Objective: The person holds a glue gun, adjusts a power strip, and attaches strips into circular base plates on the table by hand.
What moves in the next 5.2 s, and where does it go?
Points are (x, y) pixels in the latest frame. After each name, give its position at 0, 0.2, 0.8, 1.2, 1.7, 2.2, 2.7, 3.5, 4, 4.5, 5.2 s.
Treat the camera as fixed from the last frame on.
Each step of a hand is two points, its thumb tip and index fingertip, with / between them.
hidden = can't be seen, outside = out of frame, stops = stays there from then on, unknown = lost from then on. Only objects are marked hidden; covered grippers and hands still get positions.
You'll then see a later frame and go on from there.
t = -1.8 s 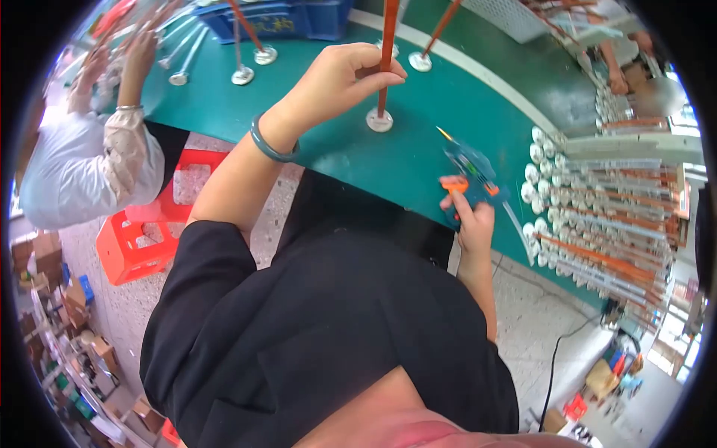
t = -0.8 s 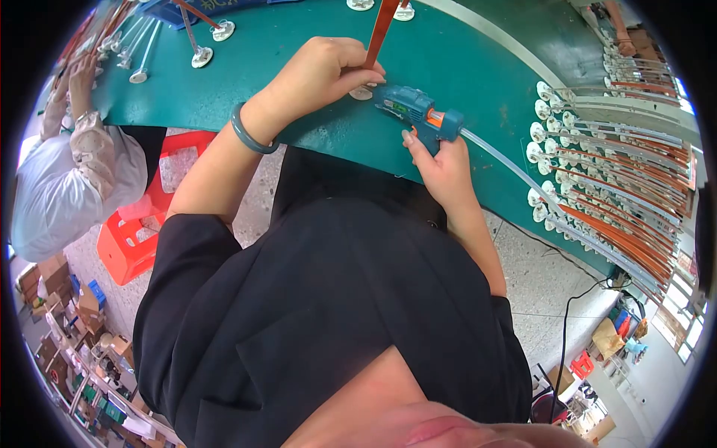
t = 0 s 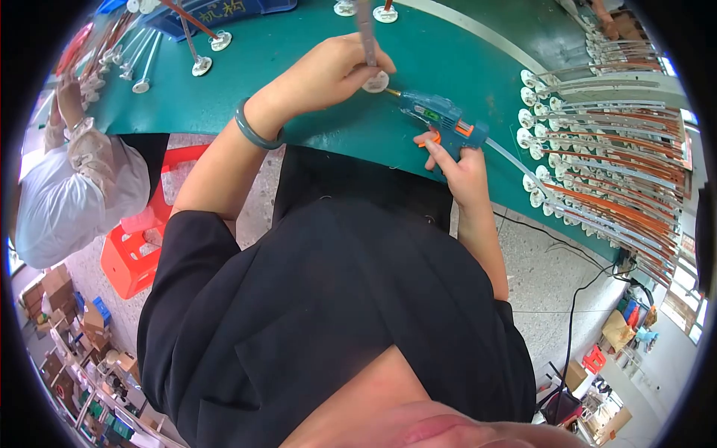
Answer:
teal hot glue gun: (443, 121) (437, 116) (423, 107) (426, 109) (456, 111) (458, 114) (458, 117) (460, 118) (461, 120) (465, 122) (468, 124)
orange-backed LED strip on round white base: (366, 31) (414, 36) (403, 31) (404, 27) outside outside stops
orange-backed LED strip on round white base: (188, 37) (188, 37) (188, 37) (188, 37) (188, 37) (188, 37) (188, 37) (118, 28) outside (286, 5) (289, 5)
orange-backed LED strip on round white base: hidden hidden hidden hidden hidden hidden hidden hidden (346, 32) (360, 26) (351, 47)
left hand: (377, 68)/(389, 65) (385, 72)/(399, 67) (383, 72)/(395, 67) (382, 70)/(394, 66) (376, 39)/(386, 30) (367, 8)/outside (192, 29)/(175, 25) (155, 30)/(151, 26) (235, 5)/outside (301, 33)/(307, 24) (297, 18)/(307, 35)
right hand: (427, 142)/(426, 131) (426, 141)/(425, 133) (414, 130)/(421, 127) (416, 133)/(423, 133) (439, 132)/(439, 126) (442, 136)/(444, 124) (441, 137)/(442, 125) (444, 137)/(443, 128) stops

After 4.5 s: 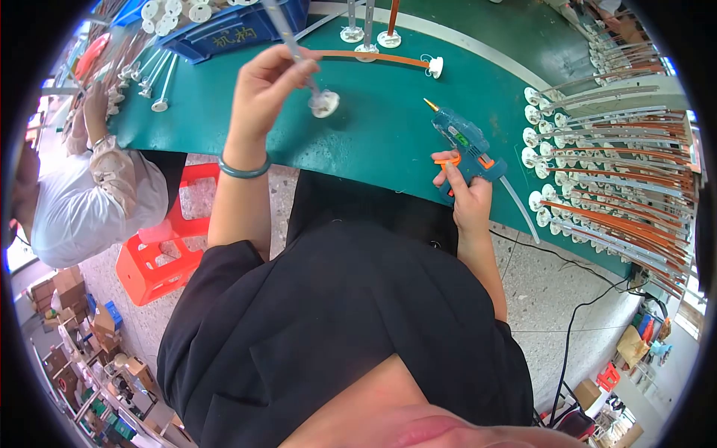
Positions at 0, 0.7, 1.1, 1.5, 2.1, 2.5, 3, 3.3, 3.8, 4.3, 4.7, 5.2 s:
teal hot glue gun: (466, 146) (469, 148) (467, 147) (466, 145) (443, 148) (434, 139) (433, 139) (435, 139) (446, 145) (438, 141) (443, 141) (456, 156)
orange-backed LED strip on round white base: (289, 40) (294, 35) (234, 37) (297, 70) (399, 67) (407, 69) (406, 68) (409, 56) (413, 59) (408, 66) (408, 66) (400, 60)
orange-backed LED strip on round white base: (361, 56) (354, 77) (284, 66) stops
left hand: (306, 65)/(312, 55) (304, 47)/(314, 63) (235, 57)/(249, 58) (331, 99)/(339, 97) (396, 99)/(396, 92) (398, 101)/(401, 93) (401, 97)/(403, 90) (398, 98)/(401, 93) (398, 95)/(413, 87) (399, 102)/(410, 94) (398, 102)/(409, 95) (394, 87)/(407, 77)
right hand: (449, 163)/(445, 155) (450, 166)/(447, 155) (449, 165)/(447, 154) (447, 167)/(446, 155) (432, 172)/(436, 162) (424, 163)/(431, 150) (424, 161)/(430, 152) (426, 163)/(431, 153) (436, 167)/(435, 159) (428, 161)/(432, 158) (429, 162)/(434, 160) (445, 174)/(447, 158)

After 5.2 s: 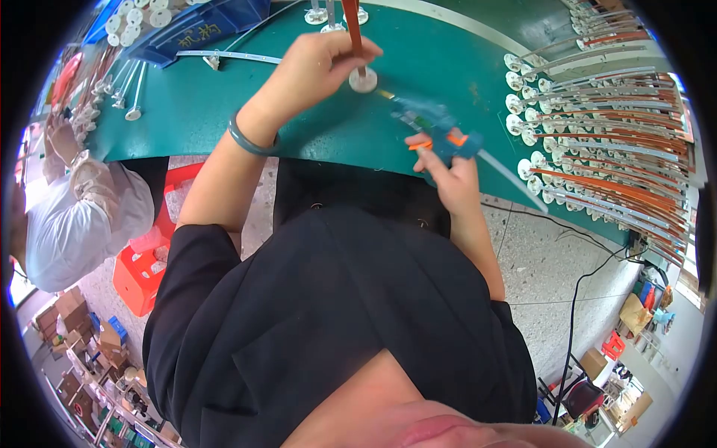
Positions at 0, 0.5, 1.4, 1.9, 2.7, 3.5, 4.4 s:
teal hot glue gun: (434, 125) (456, 117) (458, 117) (455, 117) (393, 124) (389, 120) (398, 118)
orange-backed LED strip on round white base: (354, 28) (379, 9) (374, 5) stops
orange-backed LED strip on round white base: (243, 56) (243, 56) (252, 58) (279, 61) (346, 46) (335, 47) (314, 41)
left hand: (360, 61)/(372, 50) (374, 13)/outside (261, 48)/(233, 56) (298, 78)/(259, 35) (344, 86)/(331, 84) (345, 83)/(329, 82) (333, 72)/(343, 63)
right hand: (423, 145)/(424, 129) (440, 136)/(440, 120) (440, 141)/(442, 122) (438, 143)/(439, 124) (388, 148)/(396, 134) (386, 141)/(395, 131) (392, 141)/(398, 136)

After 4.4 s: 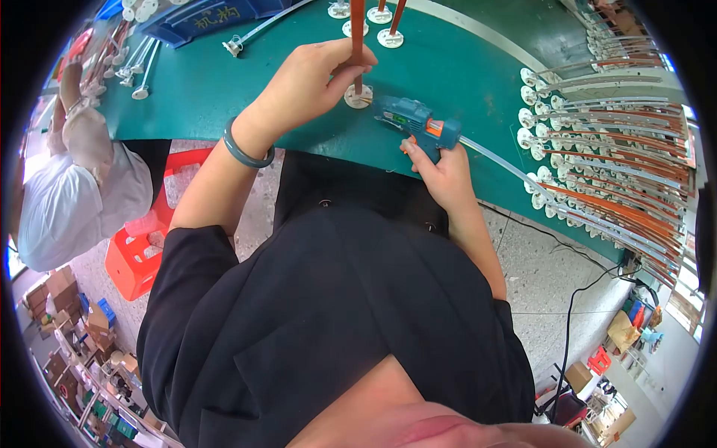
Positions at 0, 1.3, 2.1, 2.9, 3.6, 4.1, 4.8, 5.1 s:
teal hot glue gun: (416, 122) (432, 128) (458, 126) (467, 134) (435, 134) (409, 118) (412, 119) (430, 124)
orange-backed LED strip on round white base: (357, 36) (357, 22) outside (368, 22) stops
orange-backed LED strip on round white base: (272, 19) (272, 19) (272, 19) (273, 21) (385, 38) (370, 41) (371, 43) (362, 41)
left hand: (359, 69)/(370, 61) (356, 58)/(369, 50) (369, 25)/(376, 6) (250, 47)/(252, 35) (372, 80)/(374, 76) (368, 83)/(370, 78) (369, 84)/(372, 78) (369, 86)/(377, 85)
right hand: (408, 145)/(414, 139) (424, 147)/(427, 138) (444, 146)/(441, 132) (452, 153)/(450, 137) (425, 161)/(425, 146) (403, 143)/(411, 130) (407, 141)/(414, 132) (419, 147)/(418, 139)

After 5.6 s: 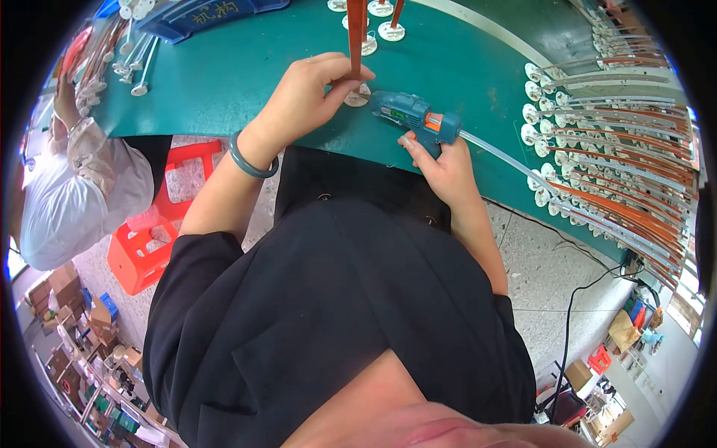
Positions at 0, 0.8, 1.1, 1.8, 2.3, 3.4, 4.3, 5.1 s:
teal hot glue gun: (413, 116) (413, 115) (417, 115) (454, 119) (456, 117) (459, 117) (459, 123) (461, 126)
orange-backed LED strip on round white base: (355, 37) (357, 36) (340, 31) outside outside stops
orange-backed LED strip on round white base: hidden hidden hidden hidden hidden hidden (168, 38) (206, 25)
left hand: (354, 81)/(367, 75) (356, 80)/(369, 73) (347, 80)/(360, 74) (318, 5)/outside outside (136, 60)/(122, 73) (212, 102)/(224, 92) (248, 93)/(247, 88)
right hand: (408, 140)/(413, 130) (406, 141)/(412, 123) (413, 140)/(416, 128) (441, 139)/(440, 125) (446, 141)/(444, 129) (445, 140)/(444, 127) (446, 146)/(445, 133) (441, 148)/(444, 132)

